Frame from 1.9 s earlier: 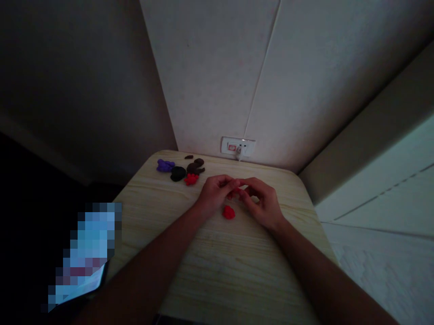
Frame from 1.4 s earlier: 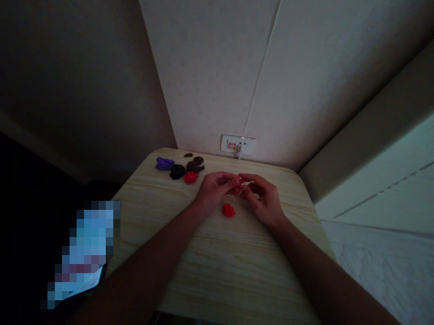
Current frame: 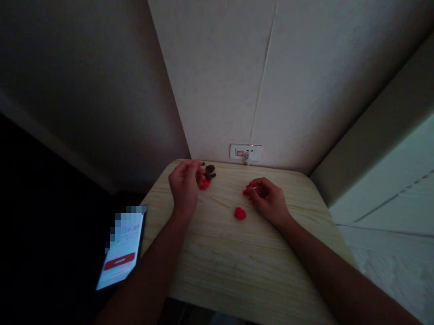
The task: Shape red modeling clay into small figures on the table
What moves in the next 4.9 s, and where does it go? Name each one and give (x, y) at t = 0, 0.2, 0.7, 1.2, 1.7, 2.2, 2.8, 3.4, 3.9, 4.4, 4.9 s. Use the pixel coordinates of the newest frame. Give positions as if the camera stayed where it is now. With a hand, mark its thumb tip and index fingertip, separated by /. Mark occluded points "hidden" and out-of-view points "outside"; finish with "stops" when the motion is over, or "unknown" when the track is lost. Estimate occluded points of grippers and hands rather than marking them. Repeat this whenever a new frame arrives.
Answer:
red clay figure: (204, 183) (204, 183) (207, 184) (208, 185) (227, 176) (243, 181) (245, 183) stops
left hand: (196, 164)/(201, 166) (190, 183)/(186, 180) (202, 184)/(193, 186) (211, 186)/(199, 180) (232, 176)/(228, 173) (245, 181)/(245, 178) (248, 183)/(246, 179) stops

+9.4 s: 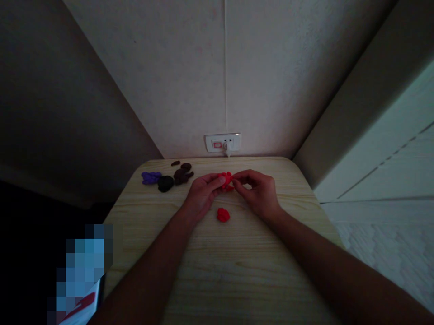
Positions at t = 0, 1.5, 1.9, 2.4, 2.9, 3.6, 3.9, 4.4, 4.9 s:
left hand: (227, 179)/(227, 177) (228, 180)/(227, 175) (227, 180)/(226, 174) (227, 178)/(226, 172) (226, 179)/(223, 169) (230, 183)/(224, 169) (229, 183)/(224, 169) (224, 178)/(222, 169) (219, 176)/(215, 170)

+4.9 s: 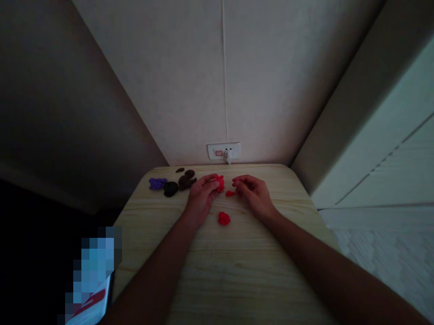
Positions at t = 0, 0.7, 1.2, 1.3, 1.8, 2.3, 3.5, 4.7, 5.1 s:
red clay figure: (219, 183) (196, 191) stops
left hand: (221, 182)/(217, 176) (199, 188)/(185, 177) (199, 188)/(184, 175) (197, 186)/(182, 174) (215, 191)/(217, 187) (230, 194)/(231, 188) (229, 188)/(229, 197) (228, 192)/(231, 198) (223, 186)/(226, 193)
right hand: (235, 183)/(233, 183) (231, 185)/(230, 183) (232, 185)/(230, 184) (233, 184)/(231, 183) (230, 193)/(227, 185) (227, 195)/(228, 190) (226, 195)/(230, 195) (228, 190)/(233, 197) (226, 193)/(229, 198)

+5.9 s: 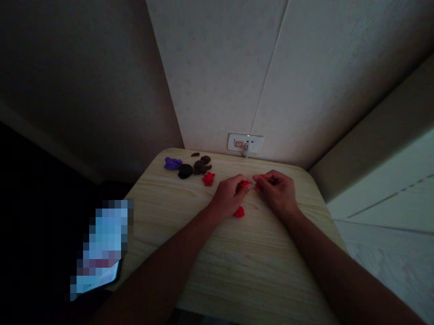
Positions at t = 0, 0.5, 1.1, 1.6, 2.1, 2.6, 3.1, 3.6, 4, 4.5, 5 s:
red clay figure: (208, 180) (208, 180) (208, 180) (208, 180) (208, 180) (213, 178) (213, 177) (231, 174) (240, 175) stops
small flat red clay piece: (245, 183) (244, 185) (243, 188) (243, 196) stops
left hand: (251, 185)/(252, 186) (247, 188)/(250, 181) (248, 191)/(251, 186) (239, 171)/(241, 175) (203, 171)/(197, 165) (213, 176)/(202, 170) (215, 177)/(208, 169) (232, 169)/(231, 171) (240, 171)/(239, 171) stops
right hand: (253, 175)/(258, 181) (259, 172)/(255, 171) (250, 178)/(257, 184) (253, 174)/(249, 180) (254, 175)/(250, 180) (253, 177)/(249, 182) (252, 177)/(249, 182) (253, 177)/(248, 173) (249, 177)/(253, 185) (250, 179)/(245, 177) (251, 175)/(247, 175)

